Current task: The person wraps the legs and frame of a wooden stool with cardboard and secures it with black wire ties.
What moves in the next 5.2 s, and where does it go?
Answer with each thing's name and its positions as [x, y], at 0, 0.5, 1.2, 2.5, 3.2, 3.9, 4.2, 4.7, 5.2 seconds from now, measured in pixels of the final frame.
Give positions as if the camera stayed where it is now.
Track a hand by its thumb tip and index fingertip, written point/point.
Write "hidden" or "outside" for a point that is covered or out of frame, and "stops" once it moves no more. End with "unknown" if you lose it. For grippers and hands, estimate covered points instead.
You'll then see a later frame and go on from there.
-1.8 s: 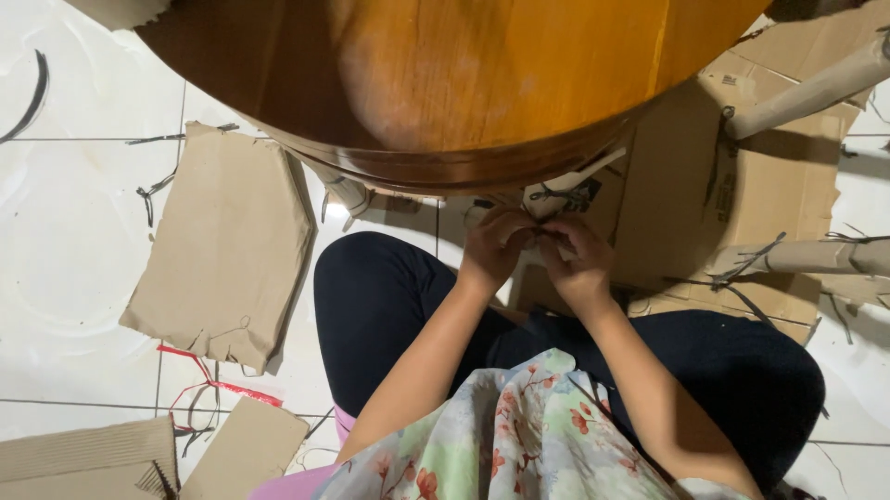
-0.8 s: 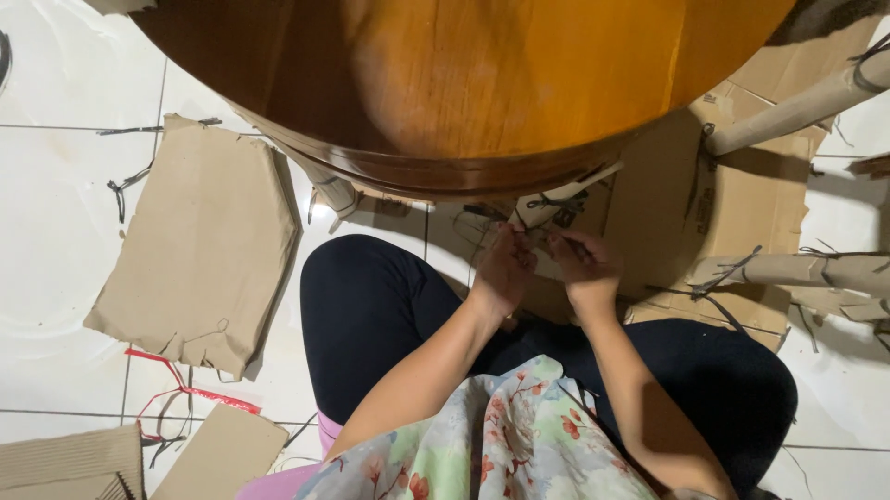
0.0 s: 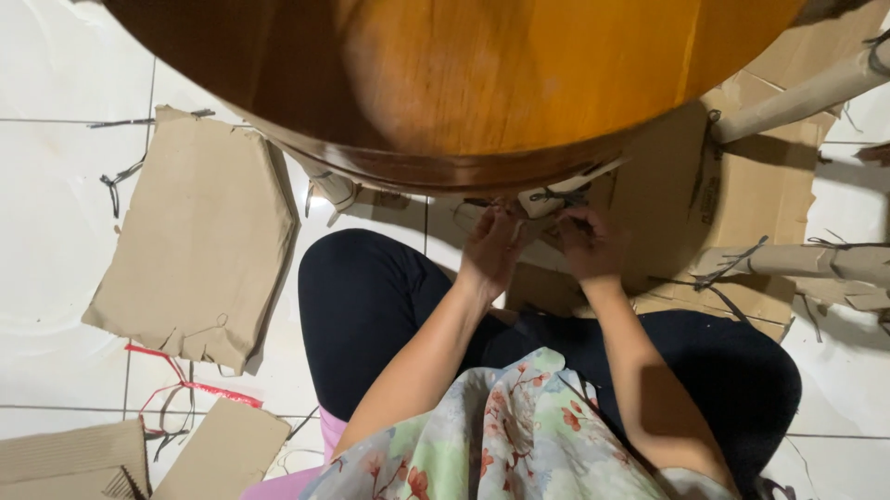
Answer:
left hand: [505, 204]/[511, 210] [522, 224]/[523, 228] [528, 223]/[532, 223] [533, 223]/[536, 231] [524, 223]/[526, 223] [524, 217]/[525, 215] [526, 222]/[533, 222] [523, 217]/[525, 214] [532, 237]/[532, 218]
right hand: [568, 218]/[567, 218] [573, 220]/[574, 219] [544, 248]/[545, 242] [555, 226]/[552, 218] [545, 229]/[538, 226] [542, 228]/[540, 233] [539, 229]/[540, 221] [550, 223]/[545, 222] [545, 228]/[546, 216]

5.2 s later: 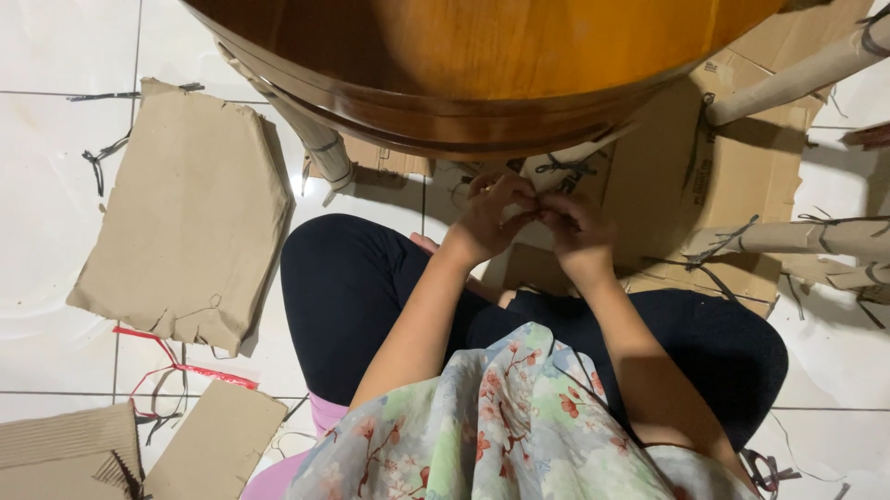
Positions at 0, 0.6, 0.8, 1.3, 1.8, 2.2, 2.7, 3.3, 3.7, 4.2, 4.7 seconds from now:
left hand: [530, 216]/[531, 196] [521, 204]/[513, 198] [525, 198]/[513, 197] [538, 206]/[542, 195] [534, 209]/[533, 188] [524, 195]/[511, 172] [524, 192]/[514, 164] [525, 211]/[520, 181] [524, 200]/[496, 176] [525, 209]/[504, 190] [519, 202]/[509, 197]
right hand: [543, 207]/[543, 196] [559, 205]/[563, 207] [563, 208]/[563, 211] [540, 219]/[540, 215] [547, 206]/[549, 200] [549, 203]/[544, 200] [552, 211]/[533, 204] [538, 199]/[529, 194] [541, 203]/[534, 201] [534, 207]/[531, 202] [546, 204]/[539, 203]

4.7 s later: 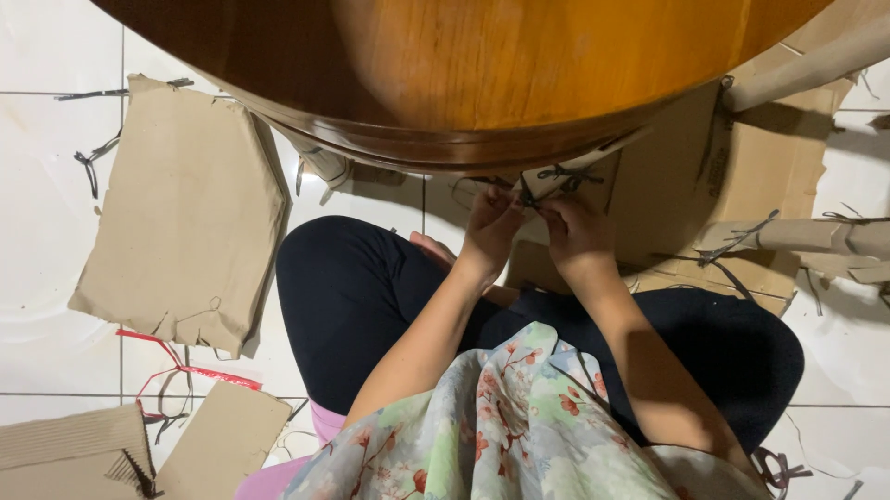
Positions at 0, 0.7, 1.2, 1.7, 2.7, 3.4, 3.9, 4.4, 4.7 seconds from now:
black wire tie: hidden hidden [807, 312] [807, 312] [762, 303] [607, 253] [637, 250] [638, 165] [572, 172]
left hand: [521, 200]/[510, 195] [503, 208]/[501, 204] [591, 275]/[588, 262] [619, 275]/[621, 269] [592, 279]/[596, 271] [573, 253]/[577, 255] [505, 235]/[504, 215] [503, 174]/[491, 165] [513, 160]/[508, 169]
right hand: [549, 202]/[542, 200] [580, 210]/[589, 212] [679, 244]/[688, 233] [634, 240]/[639, 237] [635, 248]/[641, 244] [570, 255]/[570, 238] [647, 253]/[649, 248] [657, 180]/[643, 171] [583, 162]/[585, 148]

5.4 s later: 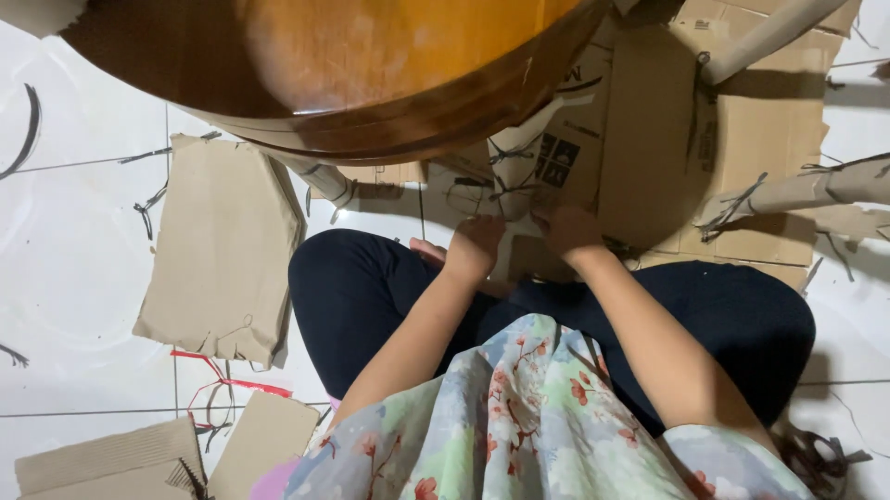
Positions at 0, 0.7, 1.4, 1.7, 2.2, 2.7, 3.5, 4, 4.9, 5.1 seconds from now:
left hand: [494, 235]/[498, 231] [528, 224]/[537, 213] [536, 240]/[533, 236] [513, 231]/[516, 228] [500, 217]/[500, 214] [502, 229]/[505, 229] [493, 202]/[499, 206] [517, 218]/[512, 213] stops
right hand: [533, 217]/[547, 227] [530, 246]/[540, 242] [534, 238]/[530, 220] [525, 227]/[524, 218] [517, 249]/[514, 227] [517, 237]/[514, 227] [555, 200]/[548, 206] [556, 220]/[556, 219] [530, 225]/[533, 218] [528, 220]/[531, 215]

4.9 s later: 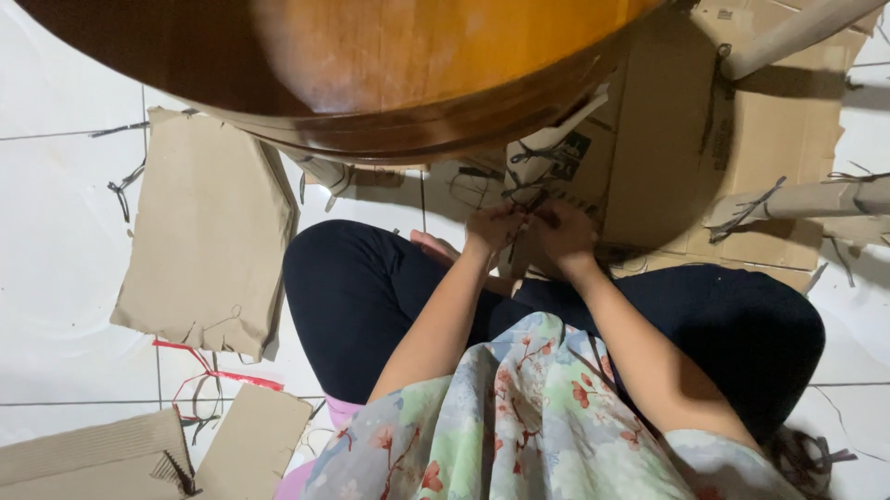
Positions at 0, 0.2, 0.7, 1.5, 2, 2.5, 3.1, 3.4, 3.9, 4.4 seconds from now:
left hand: [521, 217]/[520, 210] [518, 215]/[518, 207] [525, 215]/[519, 208] [518, 215]/[509, 211] [509, 217]/[507, 212] [505, 208]/[503, 203] [509, 212]/[505, 214] [504, 214]/[511, 220] [503, 213]/[510, 212] [503, 215]/[504, 215]
right hand: [534, 218]/[537, 211] [533, 214]/[536, 208] [535, 211]/[541, 207] [520, 207]/[520, 202] [518, 212]/[521, 206] [524, 211]/[522, 206] [526, 217]/[524, 208] [534, 209]/[530, 215] [535, 194]/[532, 189] [541, 204]/[539, 208]

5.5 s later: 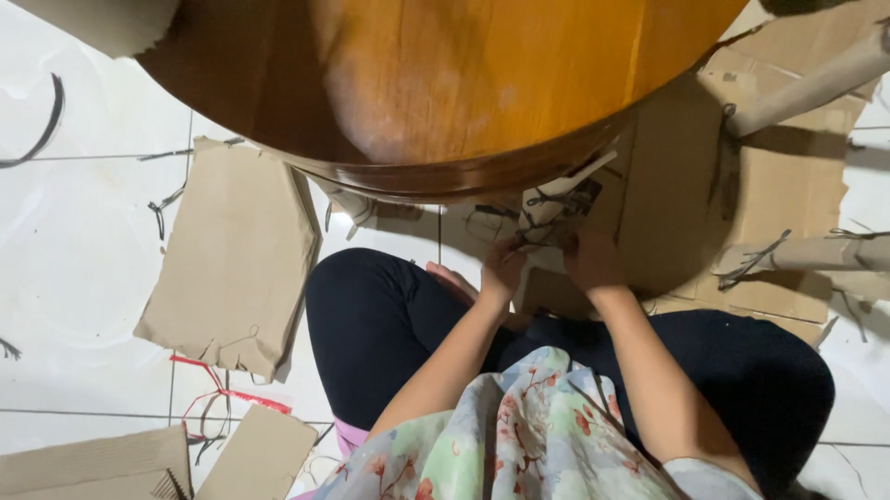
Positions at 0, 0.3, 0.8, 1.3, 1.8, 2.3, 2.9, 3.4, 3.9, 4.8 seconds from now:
left hand: [525, 249]/[518, 238] [537, 270]/[531, 257] [571, 295]/[574, 290] [578, 318]/[590, 323] [598, 361]/[611, 374] [647, 412]/[648, 410] [652, 449]/[663, 431] [689, 415]/[691, 415] [659, 390]/[659, 382] outside
right hand: [570, 241]/[571, 245] [573, 251]/[571, 241] [638, 292]/[636, 287] [641, 292]/[640, 285] [637, 333]/[642, 327] [669, 432]/[660, 419] outside [699, 483]/[694, 468] [703, 432]/[693, 415] outside

